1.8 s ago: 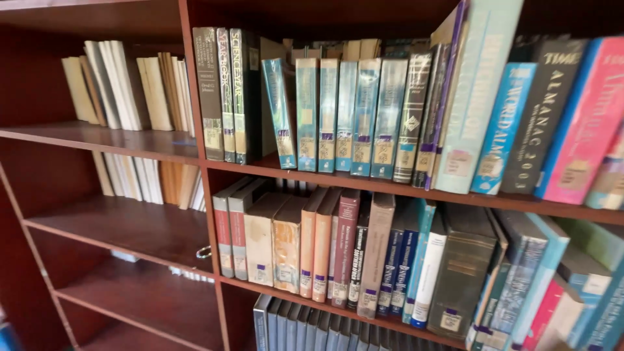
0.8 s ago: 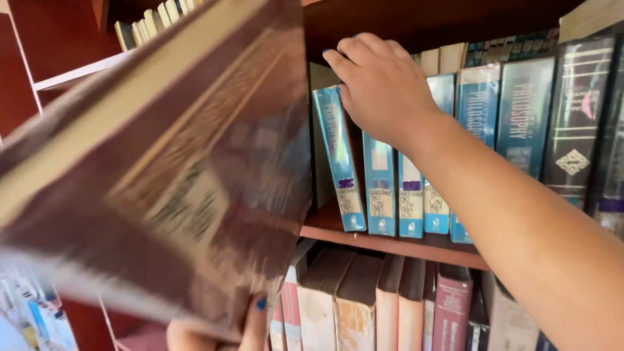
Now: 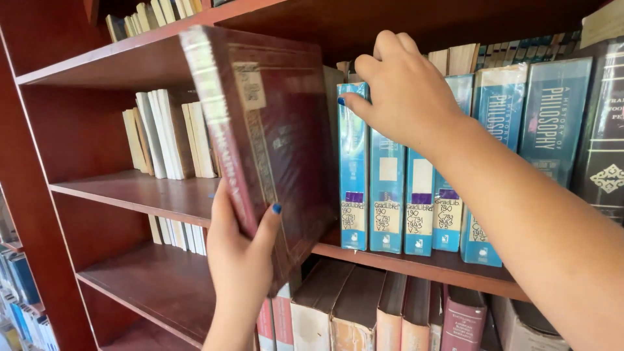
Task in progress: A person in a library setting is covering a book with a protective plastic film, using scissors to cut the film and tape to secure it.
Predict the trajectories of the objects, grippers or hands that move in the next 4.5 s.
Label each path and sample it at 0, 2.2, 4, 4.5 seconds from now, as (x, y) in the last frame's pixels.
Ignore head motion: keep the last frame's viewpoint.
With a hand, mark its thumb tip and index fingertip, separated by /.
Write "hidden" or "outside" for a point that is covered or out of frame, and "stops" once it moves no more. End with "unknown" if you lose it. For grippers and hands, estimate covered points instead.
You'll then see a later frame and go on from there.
large maroon hardcover book: (265, 151) (301, 176) hidden hidden

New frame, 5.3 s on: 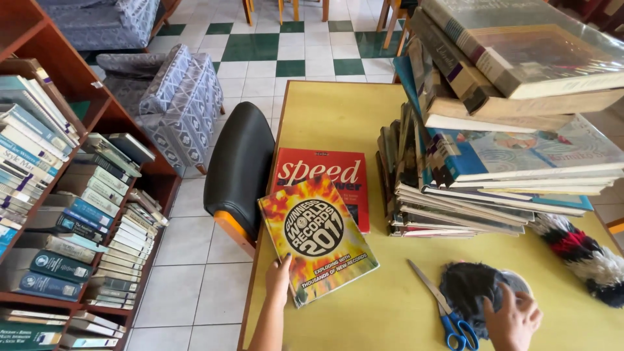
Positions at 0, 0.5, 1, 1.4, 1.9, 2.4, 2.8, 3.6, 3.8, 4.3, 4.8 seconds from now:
Guinness World Records 2011 book: (317, 239) (328, 236) (357, 293) (366, 292) (378, 281) (383, 286) (377, 256) (383, 238) stops
blue-handled scissors: (444, 309) (444, 309) (444, 309) (444, 309) (444, 309) (444, 309) (444, 309) (444, 309) (448, 313) (466, 326) (417, 335)
left hand: (289, 254)/(290, 263) (308, 232)/(308, 240) (356, 275)/(346, 300) (363, 279)/(355, 318) (389, 295)/(384, 290) (408, 318)/(371, 285) (412, 312)/(392, 276) outside outside outside outside
right hand: (484, 301)/(499, 284) outside/(476, 338) (455, 344)/(448, 335) outside/(403, 333) outside/(402, 328) outside/(416, 331) (424, 287)/(430, 278) (459, 285)/(462, 275) (459, 333)/(461, 327) (484, 346)/(476, 341) unknown

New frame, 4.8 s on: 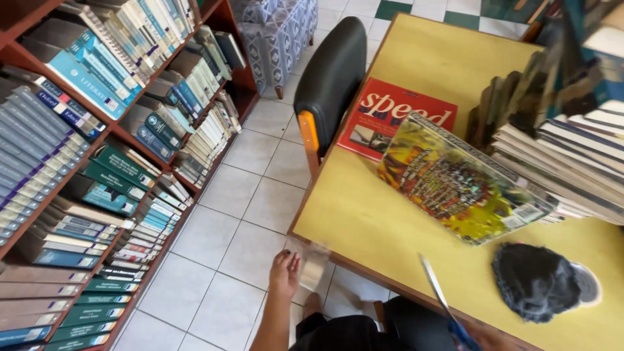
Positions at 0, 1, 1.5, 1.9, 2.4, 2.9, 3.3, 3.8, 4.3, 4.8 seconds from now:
Guinness World Records 2011 book: (458, 181) (458, 181) (458, 181) (458, 181) (458, 181) (458, 181) (449, 184) (447, 186) (441, 189) (442, 189)
blue-handled scissors: (454, 283) (311, 242) (339, 251) (454, 257) (585, 235) stops
short strip of clear tape: hidden (298, 253) (289, 279) (356, 268) (477, 248) (520, 188) (518, 203) (511, 208) (503, 212) (503, 210)
left hand: (291, 253)/(288, 250) (287, 255)/(285, 252) (294, 283)/(292, 274) (356, 261)/(351, 256) (477, 246)/(470, 241) (493, 197)/(496, 183) (494, 199)/(491, 201) (500, 209)/(497, 214) (497, 212)/(494, 217) (493, 214)/(492, 219)

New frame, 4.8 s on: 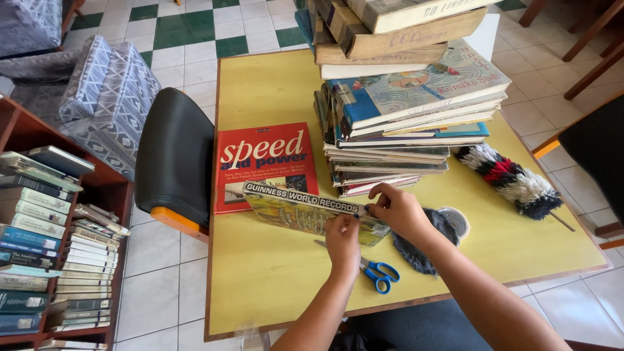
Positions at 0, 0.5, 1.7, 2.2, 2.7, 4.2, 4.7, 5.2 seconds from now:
Guinness World Records 2011 book: (316, 212) (316, 212) (316, 211) (317, 212) (302, 248) (295, 265) stops
blue-handled scissors: (368, 267) (368, 267) (368, 267) (368, 267) (368, 267) (400, 257) (413, 265) (354, 293)
roll of clear tape: (254, 344) (254, 344) (254, 344) (254, 344) (254, 344) (254, 344) outside outside
left hand: (356, 220)/(358, 224) (355, 220)/(357, 224) (356, 219)/(368, 230) (369, 227)/(369, 232) (319, 255)/(304, 257) outside outside outside
right hand: (370, 210)/(370, 199) (369, 210)/(373, 196) (356, 200)/(349, 201) (372, 210)/(361, 202) (367, 281)/(360, 266) (438, 269)/(441, 254) (452, 269)/(452, 261) (411, 290)/(403, 277)

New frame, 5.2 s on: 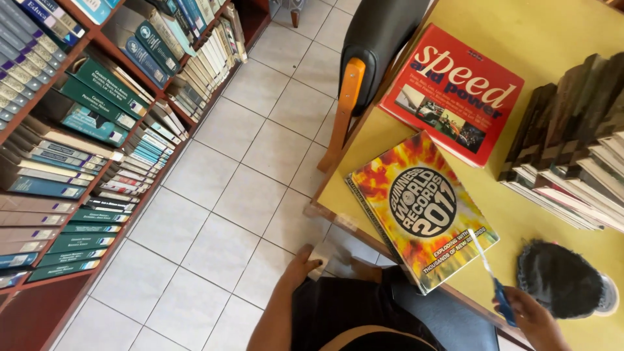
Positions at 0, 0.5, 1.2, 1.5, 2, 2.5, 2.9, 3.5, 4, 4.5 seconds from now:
blue-handled scissors: (495, 283) (404, 294) (362, 287) (355, 285) (349, 288) (286, 244) (295, 216) (303, 192) (455, 213) (543, 272)
roll of clear tape: (317, 263) (309, 277) (310, 284) (307, 282) (277, 288) (294, 277) (299, 248) (307, 228) stops
left hand: (320, 260)/(317, 248) (320, 266)/(317, 250) (319, 267)/(320, 265) (317, 270)/(317, 268) (286, 273)/(287, 270) (305, 264)/(305, 248) (307, 246)/(295, 225) (318, 222)/(302, 215) (336, 242)/(327, 222) (336, 239)/(333, 226)
right hand: (503, 309)/(501, 293) (424, 317)/(418, 303) (379, 308)/(376, 297) (372, 302)/(369, 293) (365, 300)/(361, 296) (305, 261)/(313, 238) (310, 230)/(321, 220) (337, 206)/(336, 194) (430, 240)/(434, 231) (487, 292)/(490, 288)

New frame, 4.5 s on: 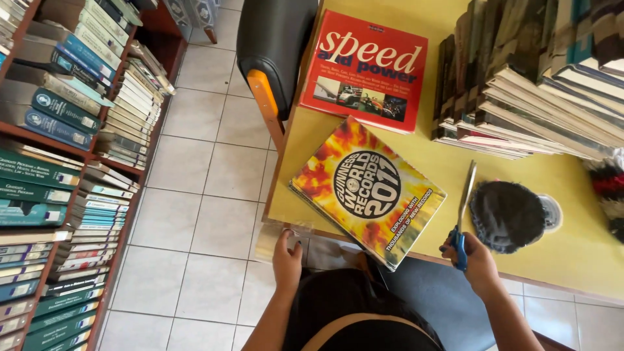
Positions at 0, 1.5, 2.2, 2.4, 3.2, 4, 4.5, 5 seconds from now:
blue-handled scissors: (461, 224) (439, 237) (351, 249) (321, 245) (316, 254) (382, 292) (344, 298) (351, 306)
left hand: (297, 245)/(292, 234) (300, 256)/(297, 245) (297, 263)/(297, 266) (298, 268)/(304, 265) (292, 267)/(303, 265) (293, 293)/(290, 277) (292, 294)/(281, 283) (288, 311)/(283, 305)
right hand: (445, 248)/(447, 243) (434, 263)/(433, 257) (354, 271)/(348, 257) (323, 267)/(322, 252) (308, 274)/(315, 268) (389, 309)/(387, 307) (350, 315)/(353, 313) (358, 318)/(361, 318)

